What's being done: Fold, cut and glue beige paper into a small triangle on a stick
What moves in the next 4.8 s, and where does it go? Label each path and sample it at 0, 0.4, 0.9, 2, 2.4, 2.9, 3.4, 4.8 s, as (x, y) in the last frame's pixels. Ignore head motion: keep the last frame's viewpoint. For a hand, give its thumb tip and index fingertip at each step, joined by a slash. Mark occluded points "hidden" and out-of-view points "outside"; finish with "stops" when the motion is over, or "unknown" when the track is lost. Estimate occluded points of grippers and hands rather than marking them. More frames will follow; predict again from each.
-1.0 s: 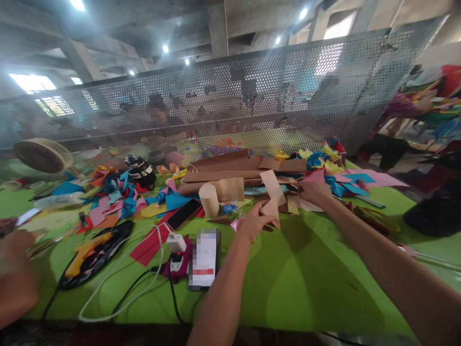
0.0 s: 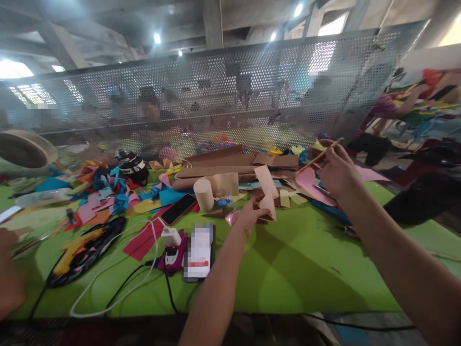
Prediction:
beige paper triangle: (269, 206) (272, 211) (281, 218) (277, 233) (276, 234) (274, 239) (277, 239) (276, 233)
yellow pencil-like stick: (319, 156) (302, 197) (290, 223) (286, 247) (284, 245) (285, 249) (288, 245) (298, 243)
left hand: (270, 212)/(266, 197) (276, 218)/(271, 201) (292, 231)/(284, 214) (279, 240)/(275, 230) (282, 241)/(275, 230) (275, 243)/(272, 232) (277, 240)/(273, 231) (308, 240)/(304, 243)
right hand: (324, 147)/(318, 147) (303, 203)/(299, 203) (293, 229)/(283, 220) (294, 259)/(286, 255) (285, 246)/(281, 249) unknown

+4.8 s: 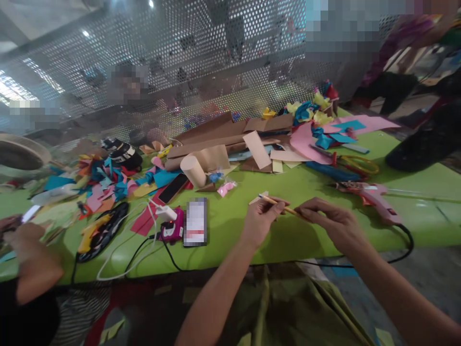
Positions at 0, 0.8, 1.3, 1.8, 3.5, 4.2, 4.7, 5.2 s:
beige paper triangle: (259, 199) (260, 201) (259, 201) (259, 206) (260, 207) (261, 208) (262, 211) (268, 205)
yellow pencil-like stick: (281, 206) (288, 204) (283, 206) (254, 200) (258, 226) (266, 240) (291, 213) (272, 212)
left hand: (287, 201)/(286, 205) (284, 204)/(283, 201) (278, 206)/(277, 204) (250, 198)/(252, 196) (247, 210)/(250, 197) (259, 211)/(252, 201) (265, 216)/(255, 205) (265, 200)/(259, 201)
right hand: (300, 210)/(299, 216) (294, 216)/(296, 218) (305, 209)/(305, 206) (327, 219)/(324, 223) unknown

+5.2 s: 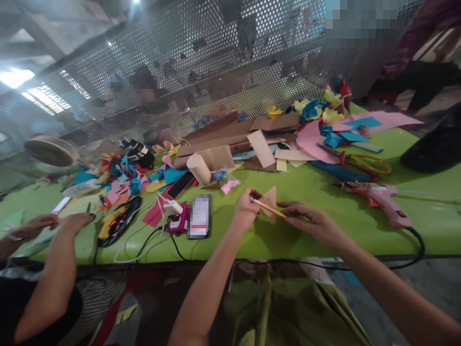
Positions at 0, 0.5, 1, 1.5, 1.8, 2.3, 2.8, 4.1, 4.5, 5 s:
beige paper triangle: (269, 203) (273, 192) (271, 192) (269, 192) (267, 190) (268, 191) (265, 192) (255, 189) (257, 191) (261, 193)
yellow pencil-like stick: (271, 210) (270, 199) (266, 203) (268, 202) (266, 200) (266, 200) (262, 200) (253, 197) stops
left hand: (266, 198)/(260, 199) (277, 198)/(275, 201) (277, 206)/(274, 201) (273, 200)/(270, 201) (273, 197)/(269, 201) (274, 199)/(270, 200) (275, 202)/(269, 198) (263, 194)/(260, 196) (262, 194)/(259, 194) (267, 197)/(261, 194)
right hand: (284, 218)/(281, 219) (282, 205)/(279, 206) (285, 206)/(280, 206) (287, 206)/(277, 205) (283, 207)/(274, 204) (284, 204)/(278, 206) (277, 201)/(278, 202) (268, 199)/(267, 202) (268, 198)/(268, 202) (267, 199)/(269, 205)

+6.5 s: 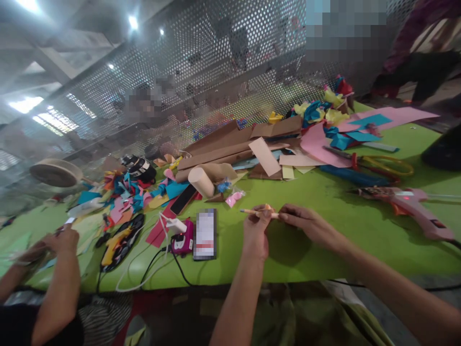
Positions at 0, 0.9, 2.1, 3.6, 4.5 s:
left hand: (272, 210)/(267, 210) (270, 208)/(264, 211) (270, 210)/(268, 208) (260, 206)/(258, 210) (267, 208)/(261, 209)
right hand: (276, 215)/(282, 224) (277, 219)/(274, 216) (282, 211)/(283, 217) (279, 212)/(279, 217) (282, 212)/(275, 210)

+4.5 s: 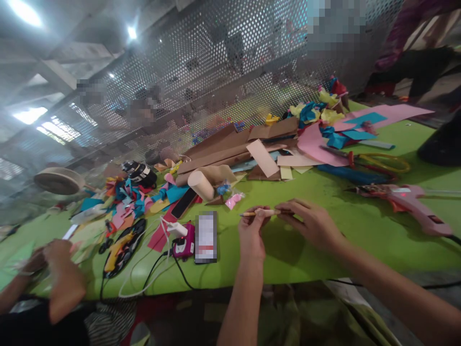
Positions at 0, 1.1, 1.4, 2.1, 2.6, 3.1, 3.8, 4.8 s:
right hand: (281, 213)/(274, 211) (277, 217)/(277, 224) (277, 218)/(272, 215) (276, 218)/(277, 225) (274, 220)/(278, 229) (276, 218)/(281, 226) (276, 216)/(281, 230) (272, 218)/(270, 220)

